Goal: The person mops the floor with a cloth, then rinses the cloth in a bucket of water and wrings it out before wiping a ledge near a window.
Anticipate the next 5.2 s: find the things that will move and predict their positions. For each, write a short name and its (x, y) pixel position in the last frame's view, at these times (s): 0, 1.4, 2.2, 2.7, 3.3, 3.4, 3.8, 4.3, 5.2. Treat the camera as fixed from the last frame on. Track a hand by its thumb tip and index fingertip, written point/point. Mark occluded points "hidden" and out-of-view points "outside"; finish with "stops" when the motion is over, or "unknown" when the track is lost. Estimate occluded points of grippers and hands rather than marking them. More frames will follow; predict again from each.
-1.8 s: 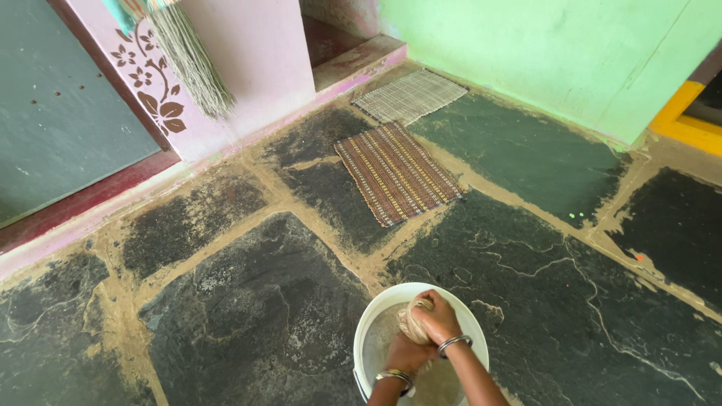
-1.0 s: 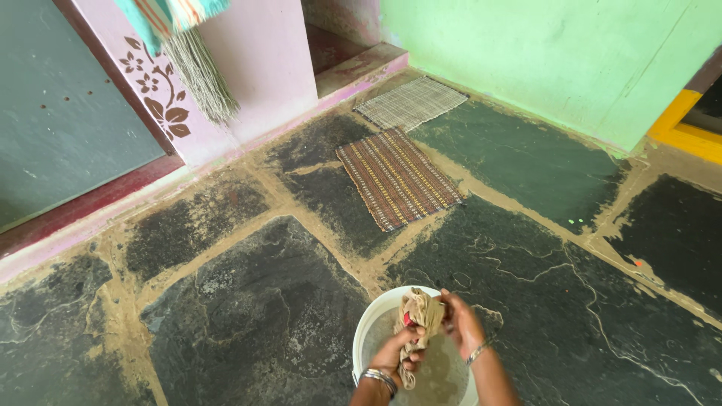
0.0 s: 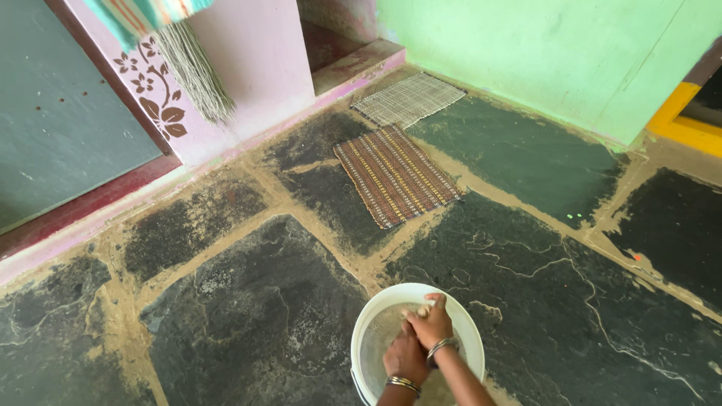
beige cloth rag: (414, 319) (420, 324) (212, 314) outside outside outside hidden hidden hidden
left hand: (430, 351)/(411, 338) (423, 341)/(407, 319) (228, 349)/(198, 309) outside outside unknown
right hand: (406, 311)/(425, 300) (429, 291)/(427, 281) (230, 318)/(203, 283) outside outside outside unknown

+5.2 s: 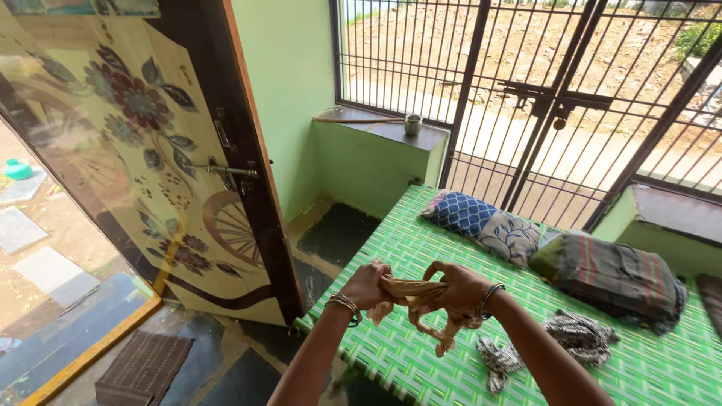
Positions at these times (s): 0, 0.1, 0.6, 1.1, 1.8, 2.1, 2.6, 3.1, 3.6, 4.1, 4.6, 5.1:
beige cloth rag: (420, 300) (409, 291) (369, 254) (358, 223) (311, 216) (304, 225) (284, 208) (273, 179) (328, 140) (351, 109) (361, 73) (365, 118)
wooden door with floral design: (158, 169) (158, 169) (158, 169) (167, 141) (119, 141) (74, 219) hidden hidden hidden hidden hidden hidden
left hand: (395, 295)/(388, 278) (387, 271)/(381, 259) (337, 196)/(339, 191) (299, 196)/(298, 180) (275, 219)/(265, 217) (289, 211)/(282, 211) (257, 171)/(262, 174) (256, 123)/(260, 128) (298, 98)/(299, 92) (333, 72)/(334, 68) (346, 36)/(342, 33) (365, 107)/(366, 105)
right hand: (426, 304)/(429, 280) (418, 275)/(420, 263) (371, 205)/(379, 206) (335, 165)/(340, 163) (300, 164)/(304, 162) (286, 167)/(290, 167) (275, 156)/(279, 160) (268, 143)/(269, 132) (322, 91)/(326, 91) (355, 62)/(356, 61) (362, 41)/(363, 41) (385, 98)/(385, 98)

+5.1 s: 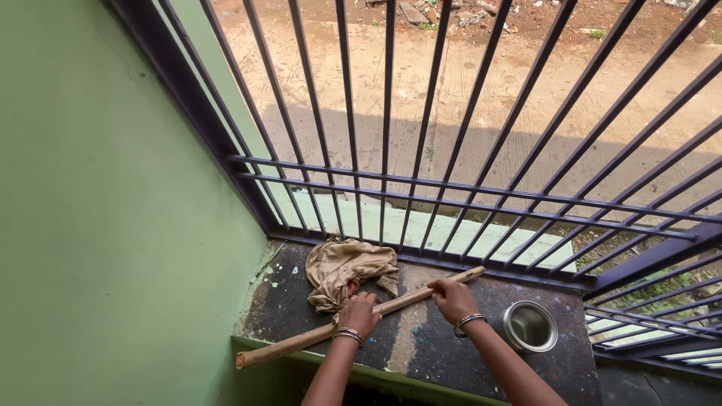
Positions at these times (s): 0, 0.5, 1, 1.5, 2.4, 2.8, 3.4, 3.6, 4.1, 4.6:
beige cloth rag: (347, 268) (347, 268) (347, 268) (347, 268) (347, 268) (355, 278) (318, 282) (314, 283) (449, 300) (323, 296)
wooden stick: (363, 315) (402, 318) (558, 398) outside outside hidden hidden hidden hidden hidden
small steel pot: (528, 327) (529, 328) outside outside hidden hidden hidden hidden hidden hidden
left hand: (378, 316)/(374, 301) (400, 321)/(399, 308) outside/(557, 395) outside outside (349, 319)/(335, 303) (319, 315)/(296, 303) (314, 314)/(294, 302) (317, 315)/(299, 305) (304, 316)/(278, 308)
right hand: (433, 294)/(429, 284) (511, 345)/(519, 335) outside outside outside (412, 340)/(424, 322) (291, 298)/(291, 276) (303, 299)/(300, 275) (412, 314)/(417, 287) (279, 330)/(269, 316)

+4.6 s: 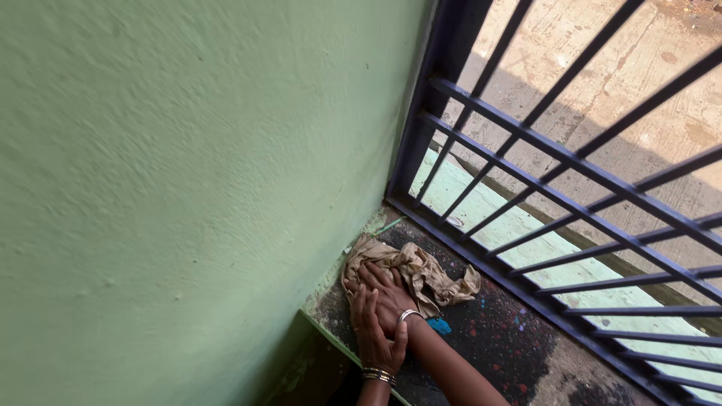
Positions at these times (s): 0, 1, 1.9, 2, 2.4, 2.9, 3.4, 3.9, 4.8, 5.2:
beige cloth rag: (404, 274) outside (388, 312) (395, 317) (490, 397) outside outside (534, 404) (477, 325) (439, 320)
left hand: (403, 321)/(371, 290) outside (332, 307)/(334, 281) (339, 317)/(337, 287) outside/(517, 393) outside outside (561, 386)/(546, 375) (482, 334)/(467, 325) (428, 356)/(428, 299)
right hand: (356, 310)/(349, 282) outside (329, 337)/(344, 300) (341, 348)/(354, 310) outside outside outside outside (632, 396)/(622, 389) (496, 352)/(514, 320)

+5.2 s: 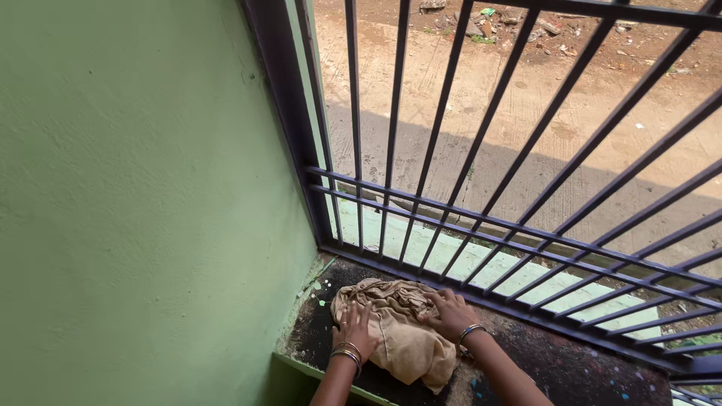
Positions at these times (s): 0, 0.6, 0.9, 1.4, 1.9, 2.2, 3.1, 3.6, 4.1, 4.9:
beige cloth rag: (397, 327) (362, 297) (372, 294) (521, 345) (615, 394) (568, 384) (417, 331) (637, 388) (559, 403) (532, 359)
left hand: (378, 342)/(367, 302) (343, 325)/(325, 287) (370, 332)/(341, 291) (508, 375)/(481, 320) outside/(593, 390) (502, 385)/(515, 368) (412, 366)/(405, 338) outside/(621, 404) (491, 383)/(501, 382) (499, 355)/(498, 319)
right hand: (416, 317)/(424, 293) (335, 313)/(339, 287) (370, 316)/(368, 291) (532, 359)/(531, 334) outside/(636, 400) (524, 396)/(544, 374) (424, 385)/(422, 359) outside outside/(520, 401) (567, 356)/(588, 342)

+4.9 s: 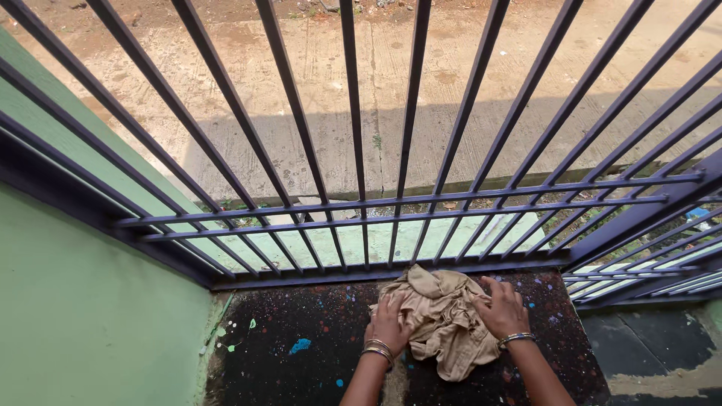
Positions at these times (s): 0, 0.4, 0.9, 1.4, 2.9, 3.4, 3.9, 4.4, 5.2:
beige cloth rag: (440, 318) (404, 318) (250, 340) (360, 306) (271, 374) (302, 324) (507, 293) (545, 334) (433, 350)
left hand: (409, 329)/(399, 294) (370, 351)/(365, 344) (253, 388)/(225, 374) (383, 343)/(364, 324) outside (337, 363)/(320, 343) (522, 333)/(512, 306) (519, 365)/(530, 352) (409, 345)/(397, 312)
right hand: (468, 301)/(483, 280) (383, 336)/(403, 311) (244, 376)/(246, 342) (387, 331)/(382, 305) outside/(268, 389) (337, 351)/(329, 320) (531, 324)/(531, 295) (535, 369)/(563, 355) (449, 362)/(451, 356)

